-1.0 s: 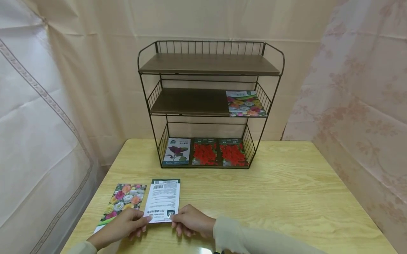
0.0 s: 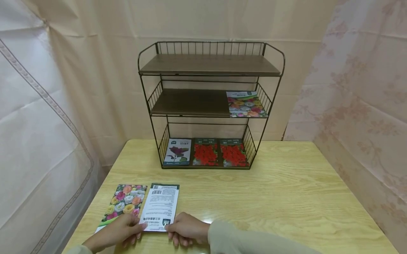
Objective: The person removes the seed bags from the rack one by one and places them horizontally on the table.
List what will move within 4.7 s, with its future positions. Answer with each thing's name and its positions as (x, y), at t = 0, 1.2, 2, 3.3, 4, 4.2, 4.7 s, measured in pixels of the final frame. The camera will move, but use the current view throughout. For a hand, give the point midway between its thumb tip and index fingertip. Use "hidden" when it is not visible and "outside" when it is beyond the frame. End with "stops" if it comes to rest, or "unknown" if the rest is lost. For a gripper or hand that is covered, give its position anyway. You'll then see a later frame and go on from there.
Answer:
left hand: (144, 231) (139, 237) (144, 226) (164, 190) (173, 179) (177, 176) (188, 163)
right hand: (168, 234) (168, 240) (167, 226) (185, 185) (195, 171) (197, 167) (203, 159)

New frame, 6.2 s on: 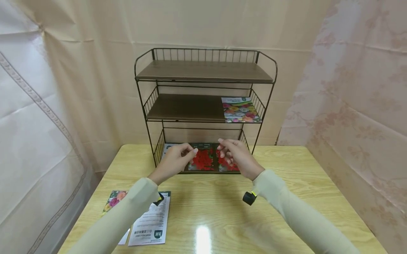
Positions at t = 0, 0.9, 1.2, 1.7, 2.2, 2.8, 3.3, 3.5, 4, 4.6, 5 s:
left hand: (198, 154) (212, 143) (215, 139) (222, 132) (229, 126) (234, 125) (233, 125) (232, 125) (232, 126) (228, 129) (226, 132)
right hand: (220, 145) (236, 134) (241, 130) (248, 127) (254, 122) (256, 124) (255, 124) (254, 124) (254, 126) (253, 127) (251, 130)

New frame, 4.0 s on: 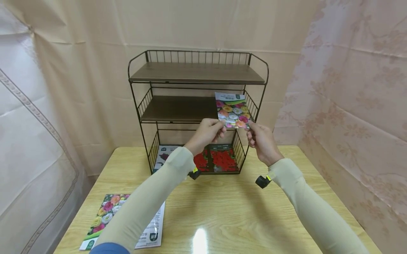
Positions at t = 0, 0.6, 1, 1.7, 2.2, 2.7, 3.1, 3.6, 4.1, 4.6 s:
multicolored flower seed packet: (233, 111) (230, 111) (228, 113) (227, 117) (223, 120) (220, 125) (218, 129) (215, 135) (214, 139) (211, 143)
left hand: (225, 127) (222, 129) (220, 132) (217, 138) (214, 143) (209, 149) (206, 154) (203, 160) (200, 166) (198, 171)
right hand: (247, 126) (246, 127) (244, 130) (243, 136) (239, 140) (235, 146) (234, 150) (232, 157) (231, 163) (229, 167)

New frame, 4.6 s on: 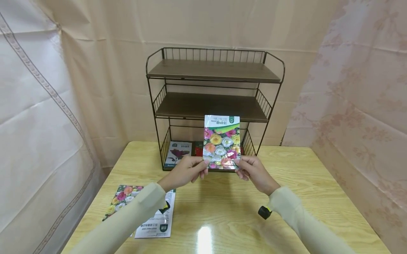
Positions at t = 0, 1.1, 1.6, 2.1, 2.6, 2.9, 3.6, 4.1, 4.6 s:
multicolored flower seed packet: (222, 142) (215, 153) (212, 160) (209, 168) (206, 173) (205, 175) (201, 180) (199, 185) (197, 191)
left hand: (208, 168) (201, 179) (199, 185) (196, 192) (194, 196) (192, 198) (189, 204) (187, 209) (184, 215)
right hand: (239, 166) (232, 177) (231, 183) (226, 190) (222, 195) (220, 197) (215, 202) (212, 207) (211, 212)

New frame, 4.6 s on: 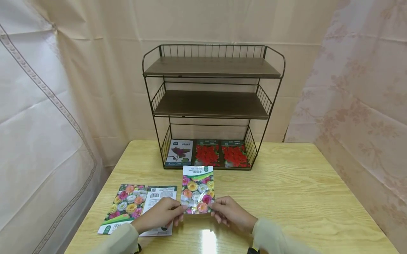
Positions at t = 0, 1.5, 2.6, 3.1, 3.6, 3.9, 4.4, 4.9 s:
multicolored flower seed packet: (198, 190) (195, 206) (195, 208) (193, 210) stops
left hand: (185, 214) (180, 230) (180, 238) (178, 240) (180, 234) (182, 216) (179, 186) (175, 170)
right hand: (211, 211) (208, 230) (209, 232) (209, 234) (210, 236) (209, 234) (204, 212) (199, 192)

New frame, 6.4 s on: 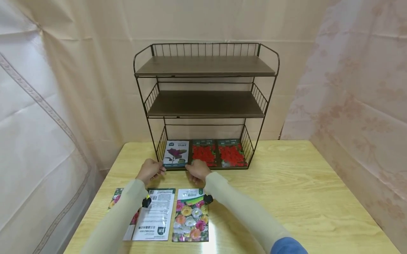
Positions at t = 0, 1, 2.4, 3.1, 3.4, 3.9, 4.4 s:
purple plant seed packet: (176, 154) (176, 154) (179, 157) (179, 158) (180, 157) (183, 160) (186, 158)
left hand: (164, 166) (164, 166) (171, 171) (172, 171) (172, 172) (176, 172) (178, 173)
right hand: (188, 172) (184, 167) (187, 171) (189, 169) (191, 169) (194, 169) (197, 173)

